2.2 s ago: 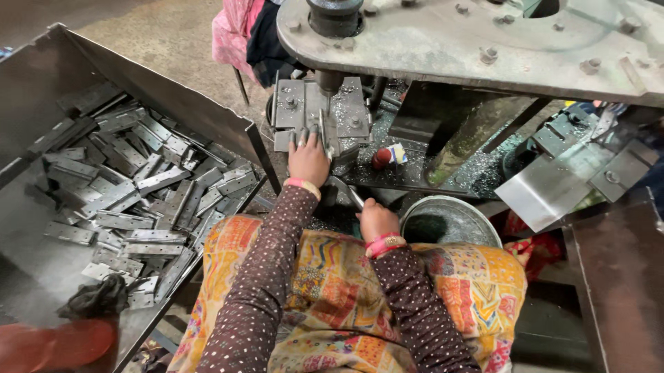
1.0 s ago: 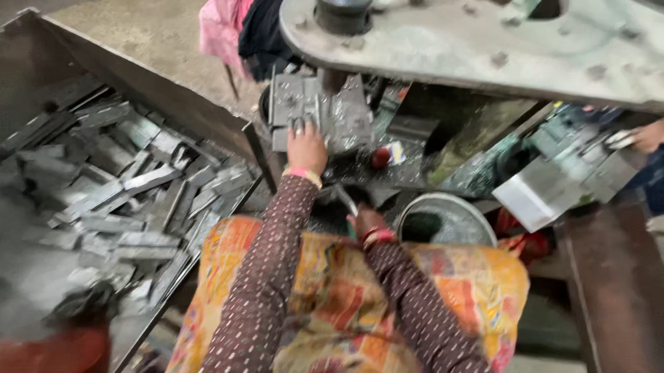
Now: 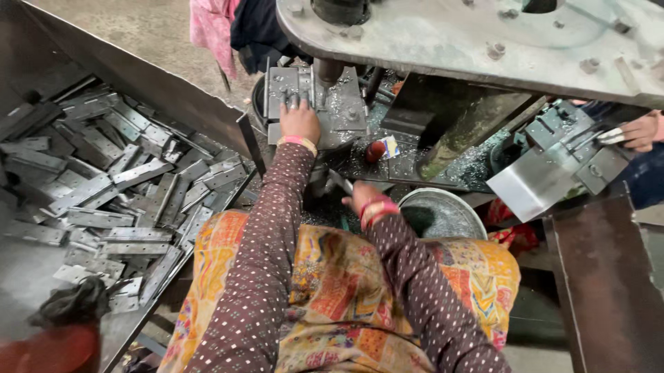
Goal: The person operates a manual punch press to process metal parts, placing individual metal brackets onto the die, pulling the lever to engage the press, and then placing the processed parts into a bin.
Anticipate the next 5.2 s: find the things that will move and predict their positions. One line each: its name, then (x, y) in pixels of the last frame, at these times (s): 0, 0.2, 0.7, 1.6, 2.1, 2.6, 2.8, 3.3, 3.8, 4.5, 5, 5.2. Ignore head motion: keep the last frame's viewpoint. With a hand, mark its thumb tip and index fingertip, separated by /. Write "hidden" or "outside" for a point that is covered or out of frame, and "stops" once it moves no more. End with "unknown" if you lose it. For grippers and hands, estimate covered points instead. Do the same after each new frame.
metal press lever handle: (341, 183) (346, 196) (348, 187) (355, 188) (350, 189) (346, 186) (346, 176) (349, 191) (349, 197) (349, 193) (350, 196) (347, 188)
steel hinge with holes: hidden hidden (168, 190) (199, 172) (325, 130) (319, 119) (318, 118) (320, 118) (319, 111) (317, 97) (317, 91) (312, 90)
left hand: (310, 117)/(309, 109) (315, 116)/(313, 111) (173, 193)/(163, 187) (187, 179)/(182, 173) (306, 153)/(287, 142) (317, 141)/(311, 131) (317, 140)/(311, 129) (317, 142)/(312, 131) (320, 135)/(316, 129) (319, 131)/(316, 124) (312, 116)/(312, 115) (313, 122)/(311, 112)
right hand: (345, 202)/(357, 195) (350, 209)/(359, 208) (355, 204)/(372, 201) (359, 206)/(375, 202) (353, 208)/(368, 205) (354, 207)/(367, 200) (352, 199)/(365, 192) (353, 210)/(364, 205) (351, 220)/(362, 216) (351, 210)/(362, 206) (351, 215)/(363, 213) (354, 211)/(369, 205)

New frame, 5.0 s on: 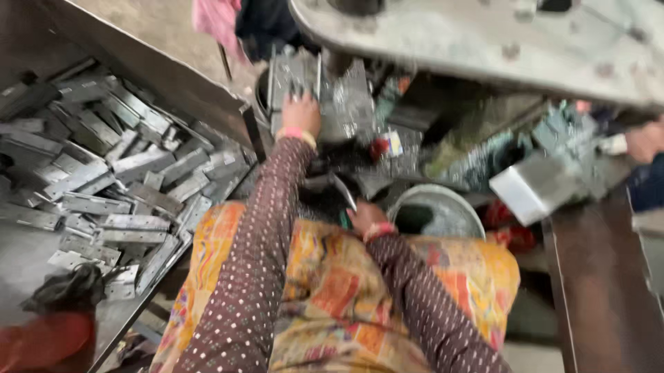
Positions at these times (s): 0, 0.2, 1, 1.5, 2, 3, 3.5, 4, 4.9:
metal press lever handle: (343, 192) (341, 183) (345, 181) (345, 181) (340, 175) (338, 189) (341, 191) (342, 192) (347, 186)
steel hinge with holes: (314, 85) (309, 84) (293, 107) (290, 112) (315, 112) (309, 101) (311, 88) (311, 80) (320, 78)
left hand: (308, 110)/(308, 109) (309, 116)/(308, 106) (316, 114)/(312, 110) (292, 120)/(267, 103) (317, 135)/(311, 121) (311, 134)/(309, 125) (315, 126)/(314, 119) (310, 111)/(310, 105) (162, 200)/(141, 199)
right hand: (345, 210)/(356, 209) (348, 207)/(362, 201) (352, 200)/(364, 196) (349, 204)/(361, 198) (344, 197)/(355, 191) (342, 209)/(353, 205) (342, 208)/(353, 206) (347, 209)/(358, 207) (353, 204)/(370, 200)

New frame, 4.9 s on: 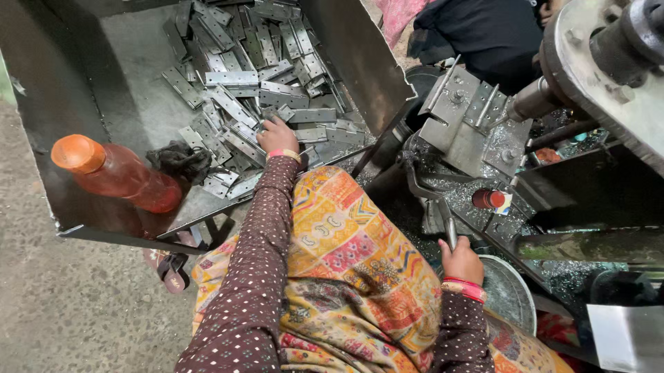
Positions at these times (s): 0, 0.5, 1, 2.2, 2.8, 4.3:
metal press lever handle: (447, 221) (451, 226) (450, 224) (437, 222) (447, 219) (458, 212)
steel hinge with holes: (264, 121) (278, 118) (451, 126) (477, 139) (483, 135) (470, 146)
left hand: (288, 130)/(274, 120) (277, 131)/(262, 119) (445, 129)/(443, 111) (462, 163)/(462, 151) (465, 160)/(461, 151) (453, 171)/(449, 165)
right hand: (442, 241)/(460, 248) (444, 242)/(461, 246) (441, 243)/(459, 250) (429, 238)/(440, 244) (439, 239)/(449, 247) (449, 229)/(464, 233)

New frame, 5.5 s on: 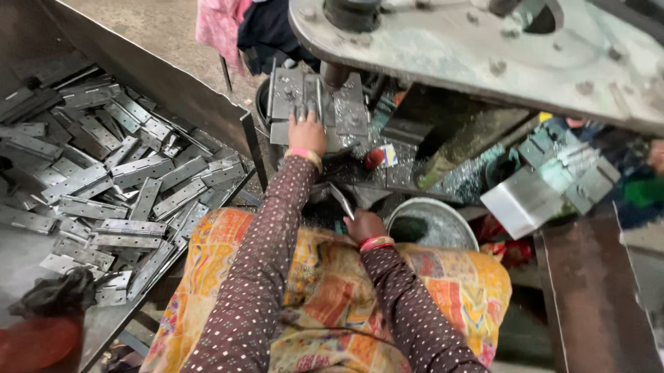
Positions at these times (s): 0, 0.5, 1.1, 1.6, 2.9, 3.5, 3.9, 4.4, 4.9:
metal press lever handle: (341, 200) (343, 200) (342, 186) (344, 189) (342, 189) (341, 188) (344, 185) (343, 194) (340, 187)
steel hinge with holes: (316, 100) (317, 90) (326, 134) (306, 110) (319, 120) (316, 111) (318, 95) (319, 103) (316, 103)
left hand: (321, 125)/(318, 117) (315, 115)/(313, 110) (323, 159)/(321, 146) (327, 121)/(323, 117) (314, 142)/(314, 128) (315, 137)/(313, 133) (319, 127)/(317, 124) (320, 133)/(317, 130) (316, 132)/(314, 131)
right hand: (344, 218)/(357, 218) (343, 218)/(357, 217) (348, 208)/(361, 203) (349, 206)/(360, 202) (347, 209)/(358, 205) (345, 209)/(357, 205) (348, 206)/(362, 201) (347, 216)/(360, 214) (345, 209)/(355, 206)

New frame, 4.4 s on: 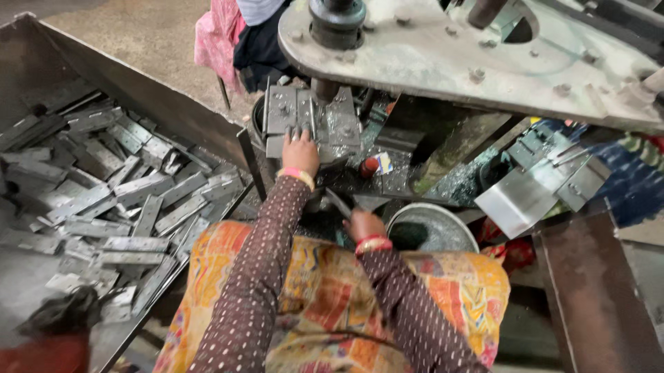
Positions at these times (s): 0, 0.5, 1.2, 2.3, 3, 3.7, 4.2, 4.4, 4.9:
metal press lever handle: (339, 203) (335, 196) (336, 206) (339, 201) (335, 200) (328, 195) (331, 193) (335, 205) (334, 193)
left hand: (313, 145)/(310, 142) (309, 144)/(307, 144) (310, 139)/(307, 137) (305, 132)/(303, 130) (301, 136)/(300, 138) stops
right hand: (344, 224)/(356, 222) (341, 217)/(352, 214) (340, 225)/(353, 225) (343, 221)/(355, 218) (340, 220)/(350, 217) (335, 216)/(343, 213) (338, 212)/(345, 210) (340, 224)/(350, 222) (341, 214)/(348, 210)

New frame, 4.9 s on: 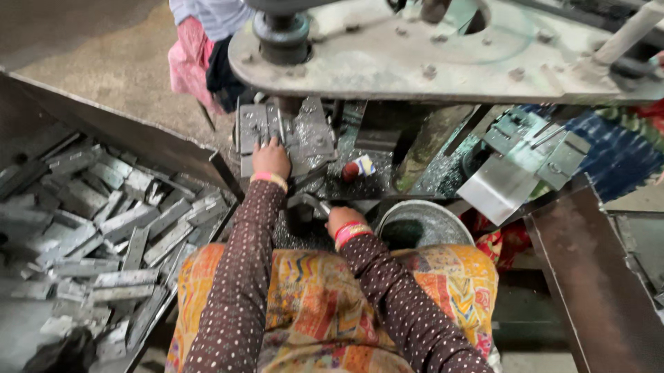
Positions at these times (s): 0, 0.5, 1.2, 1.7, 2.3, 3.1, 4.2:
metal press lever handle: (319, 205) (322, 213) (343, 214) (333, 213) (338, 215) (328, 217) (328, 218)
steel hinge with holes: (279, 127) (279, 124) (303, 122) (285, 120) (285, 120) (285, 120) hidden
steel hinge with holes: hidden hidden hidden (171, 243) (181, 230) (286, 161) (284, 146)
left hand: (281, 153)/(280, 154) (280, 148)/(279, 148) (302, 154)/(300, 150) (167, 252)/(164, 239) (173, 237)/(175, 229) (296, 193)/(280, 167) (287, 167)/(284, 162)
right hand: (327, 225)/(335, 221) (328, 233)/(338, 232) (342, 233)/(358, 231) (338, 231)/(357, 227) (340, 230)/(356, 226) (332, 235)/(346, 230) (332, 237)/(343, 228)

